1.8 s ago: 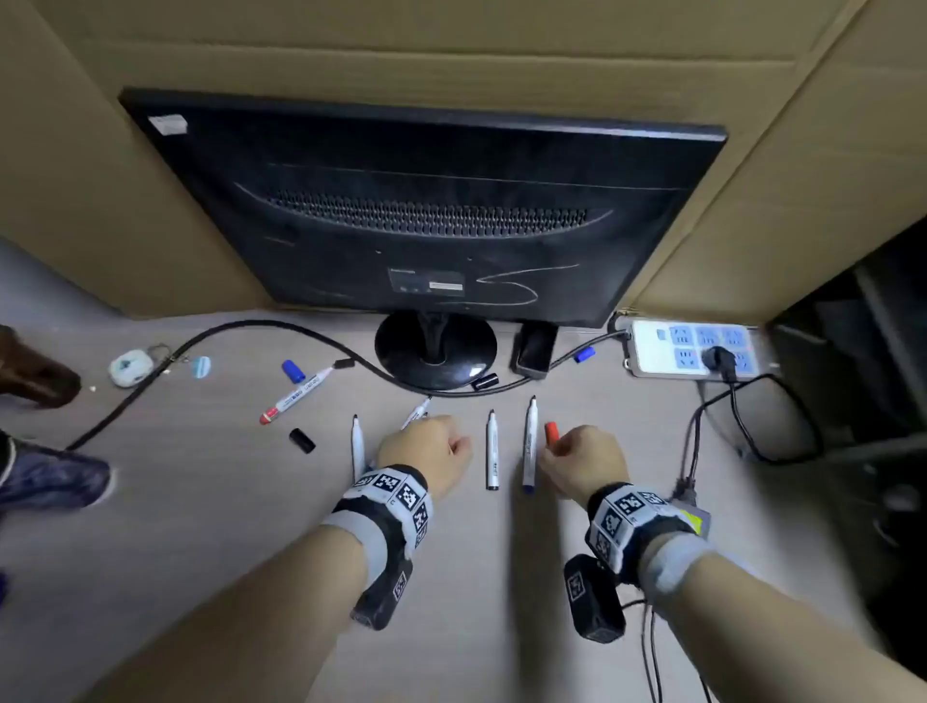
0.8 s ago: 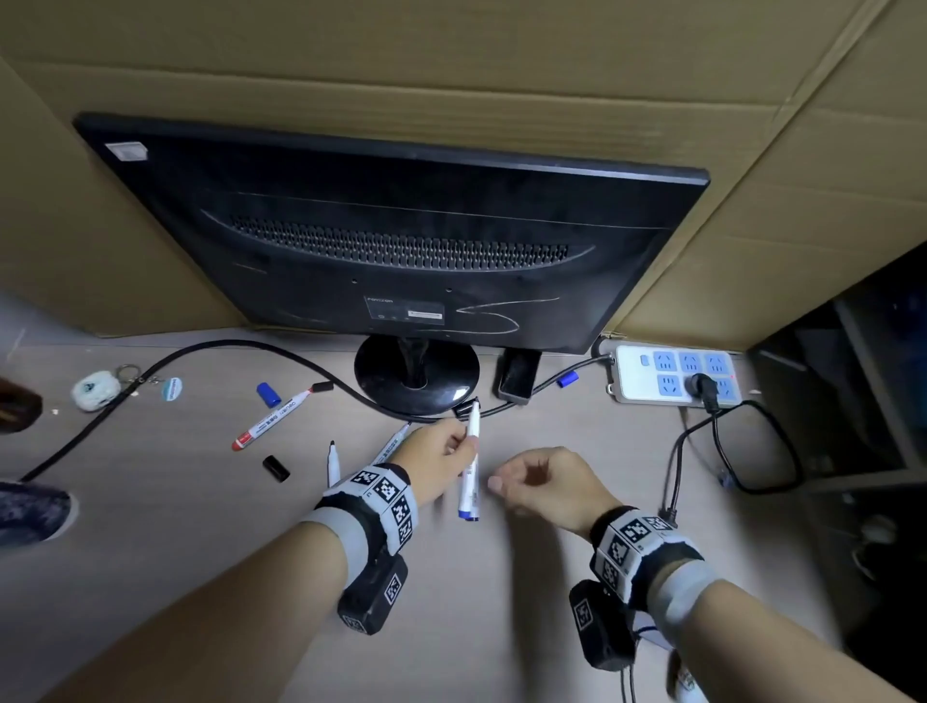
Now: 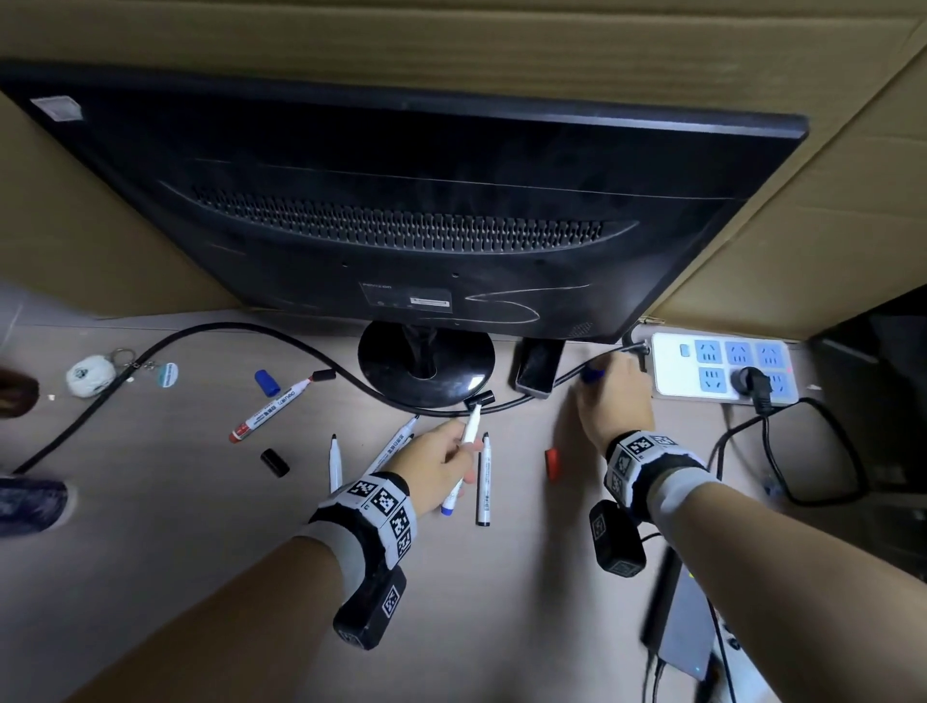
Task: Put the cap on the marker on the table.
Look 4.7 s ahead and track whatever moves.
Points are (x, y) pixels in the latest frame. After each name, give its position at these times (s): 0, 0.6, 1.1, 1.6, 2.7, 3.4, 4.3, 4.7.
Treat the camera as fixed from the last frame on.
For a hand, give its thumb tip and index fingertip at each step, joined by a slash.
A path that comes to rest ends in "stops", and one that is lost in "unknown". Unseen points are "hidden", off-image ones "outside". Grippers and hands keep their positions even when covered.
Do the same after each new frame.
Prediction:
thick white marker with blue end: (462, 458) (480, 444) (469, 484) (444, 519) (382, 509) (223, 442) (190, 436) (261, 463)
small blue marker cap: (591, 375) (590, 435) (551, 479) (514, 518) (523, 516) hidden hidden hidden
large blue marker cap: (267, 383) (267, 383) (267, 383) (267, 383) (267, 383) (267, 383) (259, 373) (360, 429)
left hand: (468, 446)/(483, 449) (478, 452)/(482, 462) (467, 498)/(492, 472) (444, 526)/(466, 503) (378, 517)/(380, 531) (221, 452)/(234, 457) (185, 451)/(197, 455) (270, 471)/(264, 480)
right hand: (585, 384)/(596, 375) (585, 446)/(588, 437) (545, 497)/(542, 476) (511, 531)/(504, 512) (522, 521)/(523, 509) (320, 401)/(319, 401) (261, 392)/(247, 368) (355, 446)/(347, 435)

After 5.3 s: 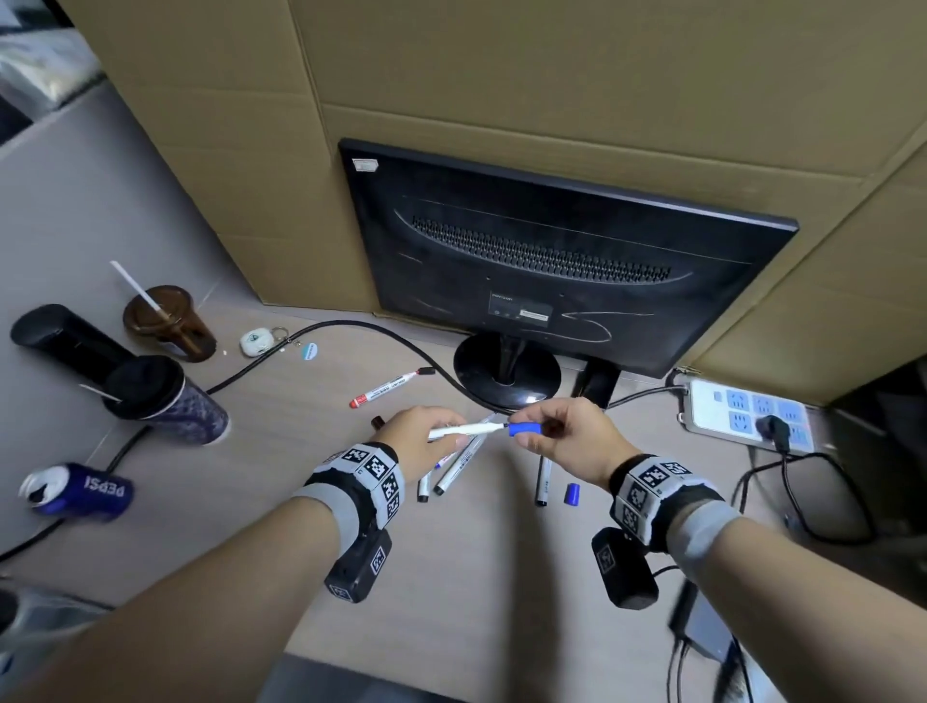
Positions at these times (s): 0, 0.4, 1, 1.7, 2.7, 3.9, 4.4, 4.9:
thick white marker with blue end: (463, 431) (472, 439) (500, 440) (638, 509) (651, 494) stops
large blue marker cap: (524, 428) (518, 434) (541, 435) (653, 466) stops
white marker with black end: (543, 478) (543, 478) (543, 478) (543, 478) (537, 469) (505, 392) (505, 403) (545, 436)
black marker cap: (426, 371) (426, 371) (426, 371) (426, 371) (426, 371) (427, 365) (462, 397) (506, 430)
left hand: (465, 439)/(470, 437) (473, 447)/(479, 446) (508, 446)/(509, 454) (499, 472)/(505, 472) (422, 457)/(404, 471) (434, 371)/(429, 366) (459, 402)/(465, 394) (507, 437)/(516, 425)
right hand: (519, 441)/(512, 427) (514, 445)/(509, 432) (533, 444)/(530, 436) (632, 477)/(648, 479) (535, 457)/(544, 480) (507, 394)/(504, 405) (499, 408)/(496, 404) (531, 441)/(526, 433)

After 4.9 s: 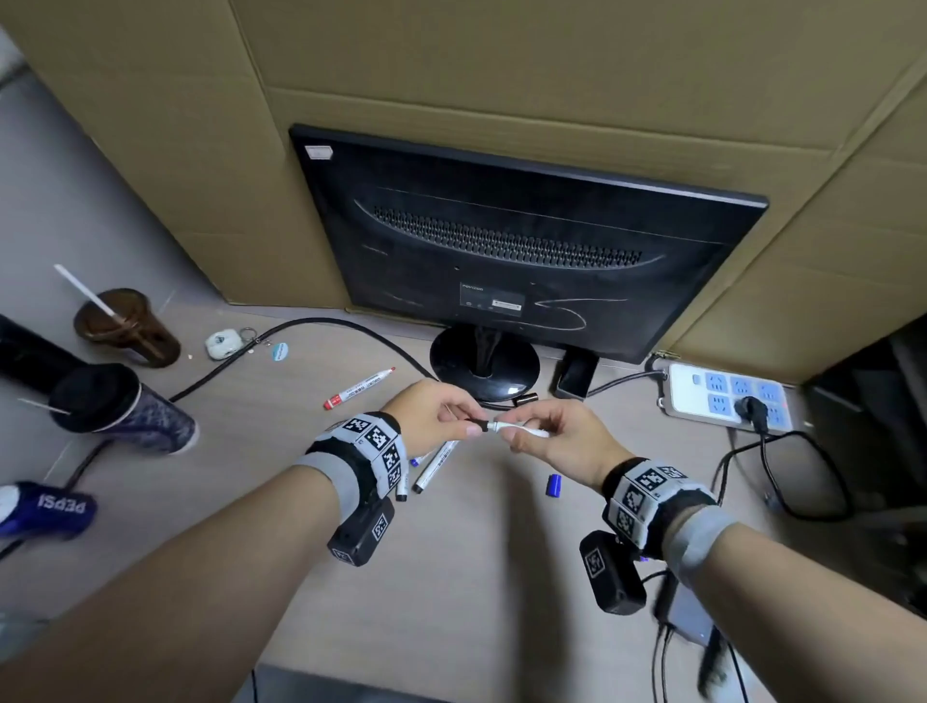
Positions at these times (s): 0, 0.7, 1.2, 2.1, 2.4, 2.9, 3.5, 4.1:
small blue marker cap: (553, 486) (553, 486) (553, 486) (553, 486) (553, 486) (542, 464) (529, 446) (534, 427)
white marker with black end: (519, 429) (556, 437) (591, 444) (608, 491) (592, 469) stops
black marker cap: (479, 425) (519, 435) (550, 439) (602, 463) stops
slim white marker with blue end: (422, 457) (422, 457) (422, 457) (422, 457) (422, 457) (422, 457) (439, 410) (471, 440)
left hand: (481, 432)/(490, 419) (518, 443)/(522, 433) (549, 442)/(553, 424) (513, 496)/(504, 500) (470, 459)/(463, 464) (428, 428)/(426, 423) (427, 428)/(419, 433) (439, 450)/(455, 444)
right hand: (505, 435)/(499, 427) (539, 438)/(536, 440) (571, 446)/(571, 448) (603, 526)/(586, 498) (569, 486)/(581, 482) (540, 471)/(541, 468) (529, 454)/(522, 452) (529, 437)/(522, 423)

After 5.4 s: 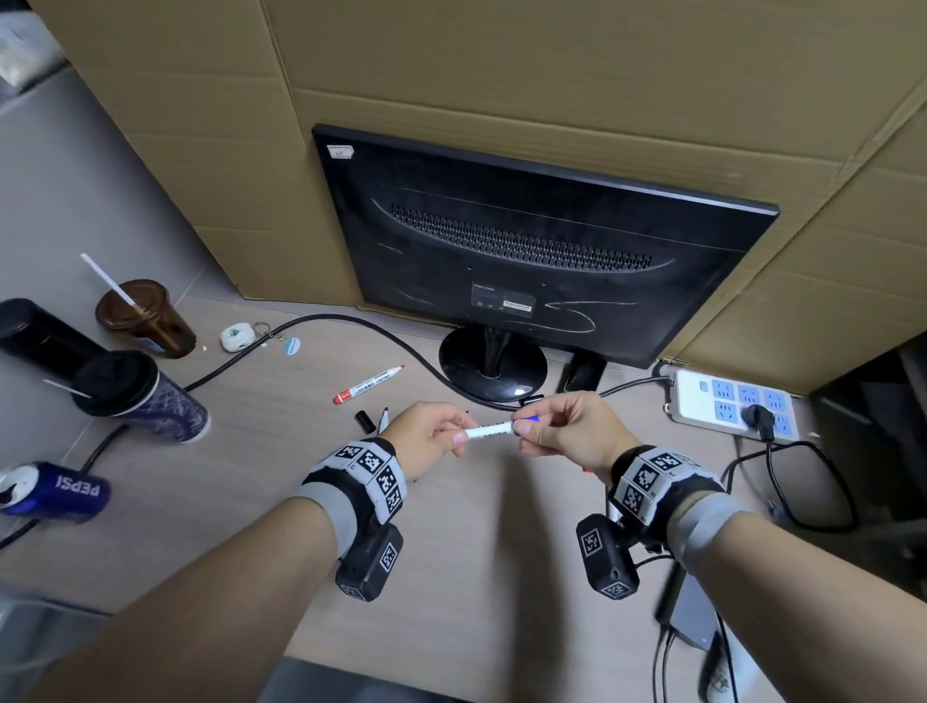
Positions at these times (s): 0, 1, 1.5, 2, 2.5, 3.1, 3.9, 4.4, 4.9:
small blue marker cap: (527, 422) (509, 443) hidden hidden hidden hidden hidden (469, 441) (469, 441)
slim white marker with blue end: (488, 431) (486, 488) (456, 487) stops
white marker with black end: (448, 445) (448, 445) (448, 445) (442, 450) (452, 454) (445, 467) (466, 453) (476, 462) (477, 459)
black marker cap: (365, 422) (365, 422) (365, 422) (365, 422) (367, 430) (360, 439) (414, 450) (437, 461) (443, 461)
left hand: (463, 434)/(476, 434) (405, 453)/(400, 464) (368, 435)/(355, 450) (350, 426)/(344, 426) (364, 435)/(364, 422) (358, 443)/(369, 432) (411, 468)/(413, 451) (436, 476)/(443, 460) (444, 473)/(448, 465)
right hand: (520, 429)/(518, 425) (503, 455)/(510, 439) (468, 429)/(490, 435) (440, 432)/(450, 451) (450, 433)/(450, 449) (445, 454)/(445, 457) (462, 465)/(452, 449) (464, 474)/(459, 468) (465, 468)/(464, 468)

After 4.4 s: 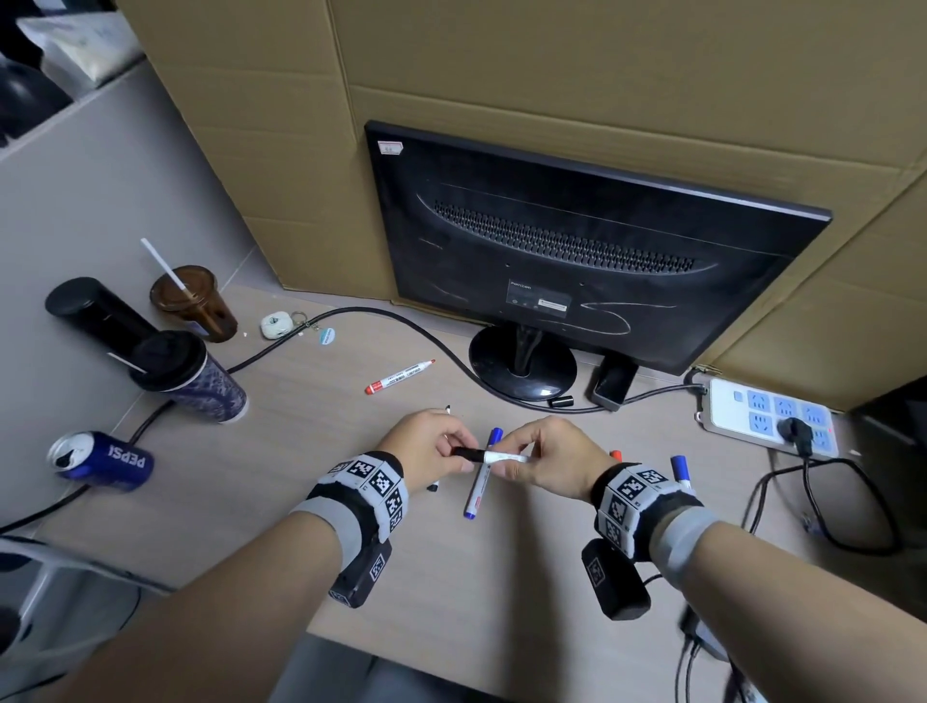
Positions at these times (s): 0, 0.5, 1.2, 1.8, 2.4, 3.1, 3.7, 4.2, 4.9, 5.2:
white marker with black end: (505, 457) (506, 454) (539, 501) stops
black marker cap: (466, 454) (473, 453) (540, 456) stops
white marker with black end: (439, 451) (439, 451) (439, 451) (436, 433) (459, 413) (478, 426) (499, 429) (518, 435) (519, 462) (517, 498)
black marker cap: (561, 401) (561, 401) (561, 401) (561, 401) (561, 399) (564, 419) (555, 429) (553, 427) (539, 413) (526, 447)
left hand: (466, 467)/(474, 453) (475, 464)/(479, 457) (422, 464)/(420, 446) (429, 458)/(428, 444) (449, 430)/(455, 423) (473, 421)/(474, 432) (500, 425)/(507, 434) (511, 430)/(515, 451) (514, 442)/(510, 464) (462, 461)/(467, 483)
right hand: (495, 466)/(490, 461) (496, 461)/(494, 461) (532, 482)/(542, 485) (555, 425)/(564, 429) (553, 401)/(569, 401) (542, 421)/(555, 419) (558, 445)/(555, 426) (554, 436)/(549, 422) (535, 412)/(546, 399) (515, 455)/(531, 445)

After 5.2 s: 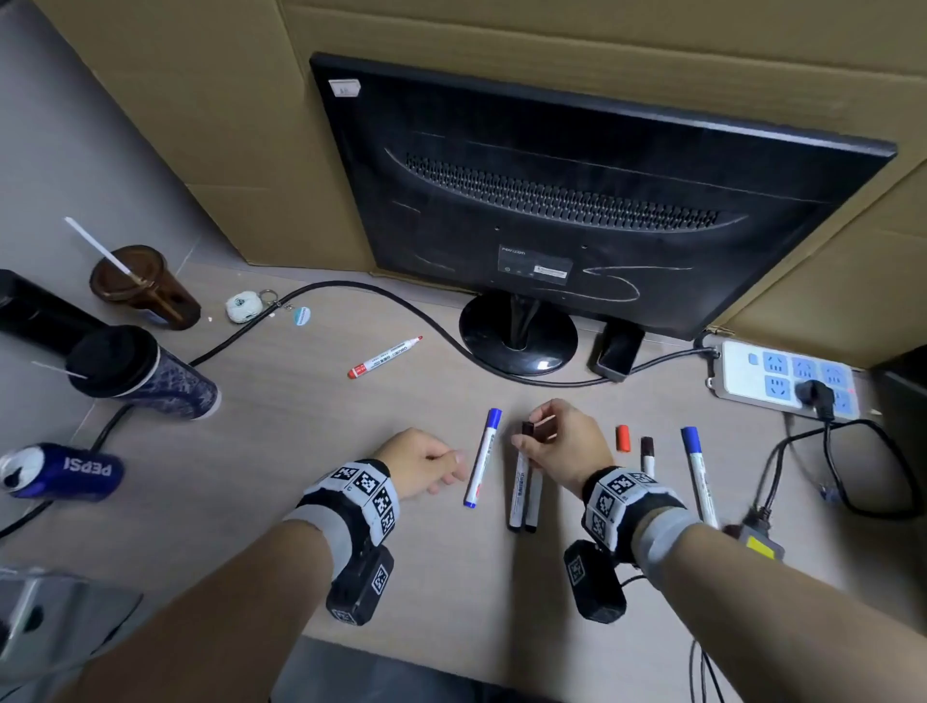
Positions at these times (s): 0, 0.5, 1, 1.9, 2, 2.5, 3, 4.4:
black marker cap: (527, 431) (509, 435) stops
white marker with red end: (384, 357) (405, 345) (425, 390) (527, 426) (527, 428) (526, 426) (526, 424) (473, 416)
red marker cap: (623, 438) (623, 438) (614, 444) (599, 456) (603, 448) (596, 434) (590, 433) (492, 397)
left hand: (459, 450)/(465, 473) (408, 374)/(406, 353) (419, 390)/(408, 391) (532, 432)/(532, 427) (535, 433)/(541, 430) (535, 435)/(544, 435) (539, 433)/(545, 428) (514, 468)/(466, 427)
right hand: (516, 439)/(533, 427) (531, 401)/(527, 404) (578, 410)/(576, 402) (595, 460)/(595, 457) (597, 456)/(590, 450) (605, 446)/(598, 434) (600, 445)/(593, 432) (622, 440)/(612, 449)

